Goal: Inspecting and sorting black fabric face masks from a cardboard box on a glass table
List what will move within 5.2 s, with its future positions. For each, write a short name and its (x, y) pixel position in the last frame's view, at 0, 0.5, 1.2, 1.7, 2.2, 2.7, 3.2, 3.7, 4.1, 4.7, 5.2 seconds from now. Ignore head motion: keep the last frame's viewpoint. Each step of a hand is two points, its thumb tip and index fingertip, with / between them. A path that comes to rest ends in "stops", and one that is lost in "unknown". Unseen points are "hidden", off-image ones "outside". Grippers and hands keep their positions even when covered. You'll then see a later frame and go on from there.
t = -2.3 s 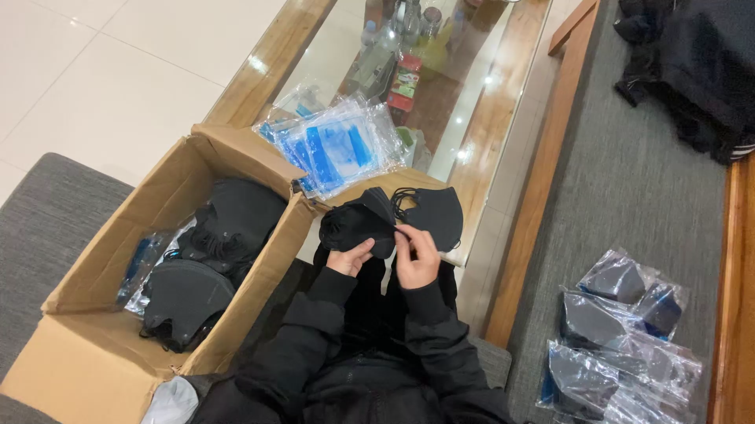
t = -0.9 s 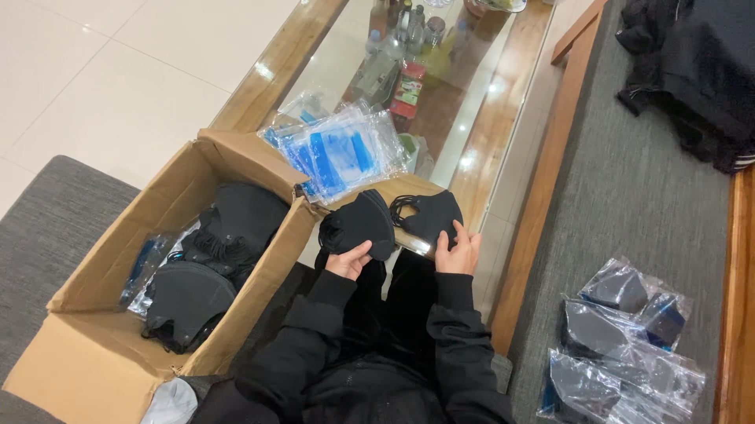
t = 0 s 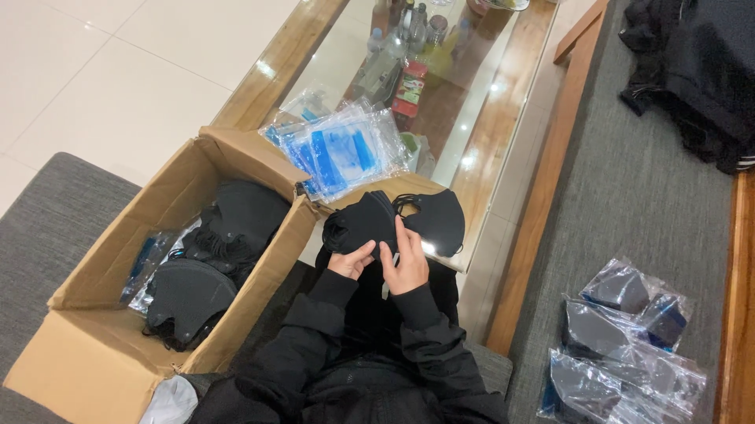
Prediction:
stack of black face masks: (360, 224) (360, 226) (361, 227) (360, 226) (360, 226) (356, 227) (356, 227) (363, 223) (366, 225) (367, 225) (393, 233)
black fabric face mask: hidden hidden hidden hidden hidden (386, 214) (384, 213) (438, 209) (439, 216) (434, 215) (444, 219)
left hand: (375, 244)/(368, 233) (375, 245)/(364, 228) (376, 245)/(368, 232) (377, 244)/(369, 233) (377, 242)/(370, 231) (380, 242)/(372, 230) (380, 246)/(370, 227) (374, 244)/(365, 228) (376, 242)/(367, 226) (380, 244)/(369, 225) (410, 256)/(392, 231)
right hand: (385, 243)/(399, 216) (384, 243)/(399, 215) (388, 242)/(397, 218) (391, 242)/(395, 223) (393, 240)/(391, 227) (393, 240)/(380, 233) (389, 242)/(390, 235) (449, 230)/(450, 228) (451, 232)/(465, 223) (442, 230)/(454, 217) (424, 242)/(435, 218)

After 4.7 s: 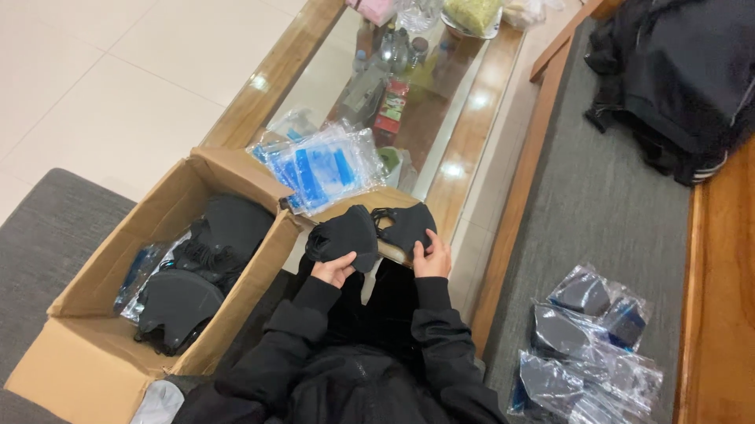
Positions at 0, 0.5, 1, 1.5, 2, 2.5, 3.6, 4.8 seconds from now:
stack of black face masks: (344, 238) (367, 245) (357, 242) (357, 247) (357, 243) (355, 235) stops
left hand: (355, 255)/(347, 238) (382, 267)/(368, 244) (377, 256)/(363, 246) (380, 260)/(363, 250) (381, 255)/(364, 247) (377, 247)/(360, 240) stops
right hand: (417, 242)/(428, 230) (395, 253)/(406, 232) (385, 258)/(397, 233) (384, 262)/(396, 243) (380, 257)/(386, 255) (384, 248)/(389, 228) (384, 240)/(381, 227) (386, 239)/(389, 241)

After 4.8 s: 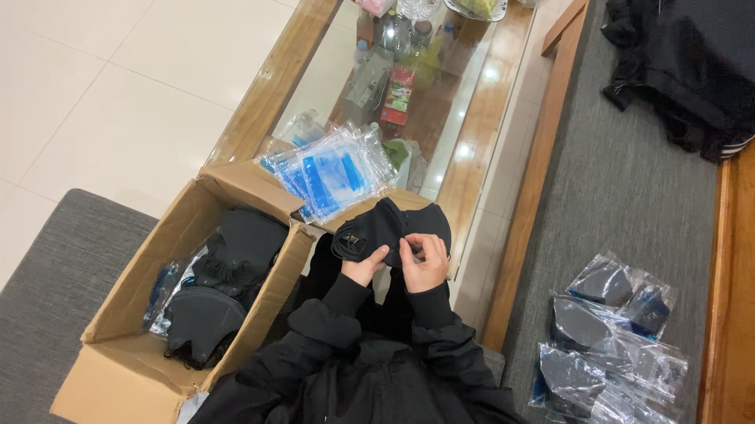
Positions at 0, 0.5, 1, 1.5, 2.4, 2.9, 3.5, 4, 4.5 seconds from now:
stack of black face masks: (369, 232) (371, 224) (371, 229) (363, 225) (341, 225) (355, 225) (372, 228) stops
black fabric face mask: hidden hidden hidden (388, 212) (427, 221) (425, 224) (432, 222) stops
left hand: (393, 245)/(375, 235) (390, 232)/(382, 229) (393, 237)/(383, 232) (390, 238)/(375, 223) (356, 238)/(341, 232) (374, 237)/(351, 226) (394, 245)/(371, 232) (400, 244)/(374, 232) (401, 245)/(378, 233)
right hand: (403, 239)/(407, 241) (408, 236)/(414, 224) (405, 236)/(410, 226) (398, 243)/(396, 237) (441, 239)/(442, 238) (437, 240)/(453, 229) (423, 228)/(422, 217) (406, 242)/(413, 218) (407, 243)/(417, 220)

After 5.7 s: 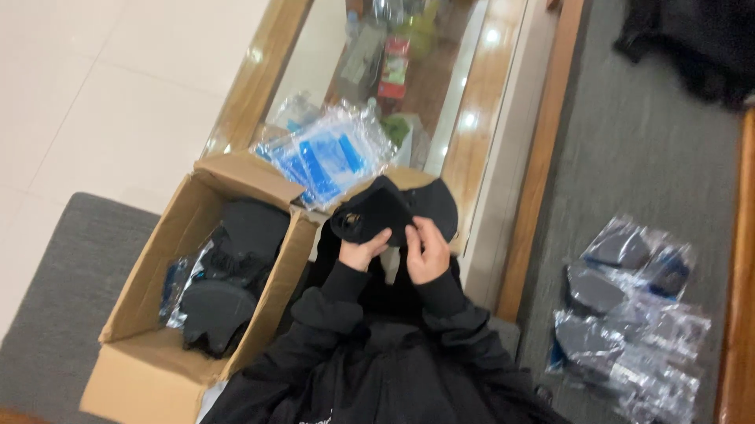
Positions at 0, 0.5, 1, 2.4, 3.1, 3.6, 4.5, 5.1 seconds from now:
stack of black face masks: (369, 212) (336, 215) (355, 217) (378, 219) (383, 223) (386, 235) (364, 221) (352, 216)
black fabric face mask: (396, 205) (431, 201) stops
left hand: (396, 231)/(376, 217) (356, 228)/(337, 218) (376, 229)/(352, 219) (401, 234)/(375, 220) (405, 233)/(385, 221) (407, 234)/(394, 235) (399, 233)/(378, 220) (377, 231)/(358, 221)
right hand: (409, 227)/(412, 219) (442, 224)/(442, 220) (446, 223)/(460, 214) (424, 219)/(423, 208) (414, 216)/(424, 193) (413, 216)/(416, 207) (400, 234)/(398, 227) (418, 229)/(412, 222)

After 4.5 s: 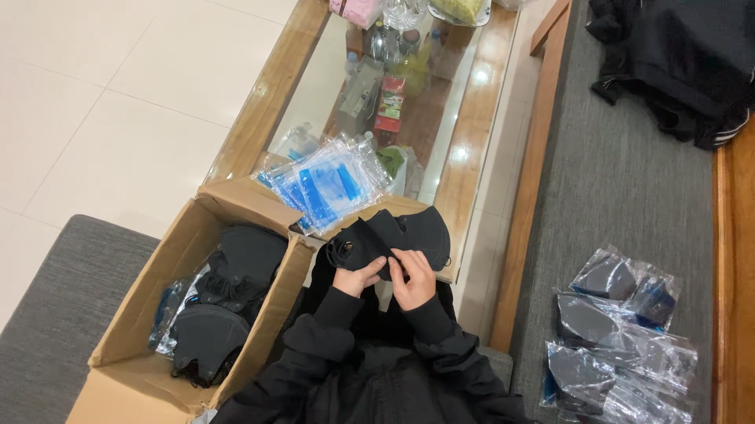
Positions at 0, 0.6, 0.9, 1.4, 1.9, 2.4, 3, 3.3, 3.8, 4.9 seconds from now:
stack of black face masks: (357, 246) (346, 242) (337, 238) (353, 242) (360, 241) (363, 242) (372, 245) (380, 251) (385, 256) (355, 246)
black fabric face mask: (387, 234) (391, 243) (419, 230) (426, 232) (421, 234) (421, 231) (422, 231) (428, 230) stops
left hand: (391, 258)/(371, 246) (370, 256)/(352, 246) (357, 247)/(327, 239) (370, 253)/(345, 243) (380, 256)/(348, 242) (385, 258)/(355, 245) (393, 259)/(366, 244) (400, 264)/(376, 247) (402, 271)/(384, 255) (384, 259)/(365, 249)
right hand: (392, 259)/(390, 252) (409, 254)/(403, 247) (433, 251)/(433, 247) (436, 253)/(448, 239) (431, 250)/(434, 235) (425, 249)/(430, 234) (430, 244)/(427, 234) (404, 252)/(421, 223) (411, 250)/(424, 224) (389, 265)/(390, 257)

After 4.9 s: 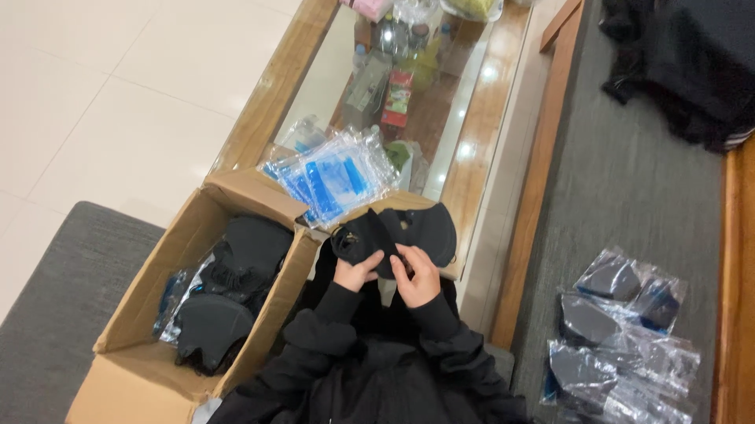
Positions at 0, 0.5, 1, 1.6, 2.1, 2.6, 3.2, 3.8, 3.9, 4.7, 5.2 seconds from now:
stack of black face masks: (359, 238) (357, 246) (352, 247) (356, 248) (369, 249) (369, 248) (388, 260) (389, 283) (390, 285) (359, 255) (350, 250)
black fabric face mask: (390, 234) (388, 229) (426, 226) (435, 230) (435, 230) (435, 230) (435, 230) (435, 230) (435, 230) (435, 230) hidden
black fabric face mask: hidden hidden hidden hidden hidden hidden hidden hidden hidden (389, 245) (427, 228)
left hand: (388, 252)/(369, 242) (386, 256)/(365, 243) (367, 258)/(348, 249) (373, 260)/(347, 249) (383, 263)/(361, 249) (383, 260)/(360, 248) (410, 274)/(385, 254) (398, 296)/(388, 281) (398, 295)/(390, 281) (380, 266)/(366, 254) (364, 260)/(343, 249)
right hand: (393, 258)/(394, 250) (396, 255)/(395, 247) (440, 245)/(440, 241) (425, 241)/(438, 218) (425, 242)/(439, 220) (424, 244)/(437, 222) (407, 260)/(426, 227) (422, 264)/(423, 257) (422, 266)/(424, 262) (394, 272)/(400, 264) (437, 257)/(441, 250)

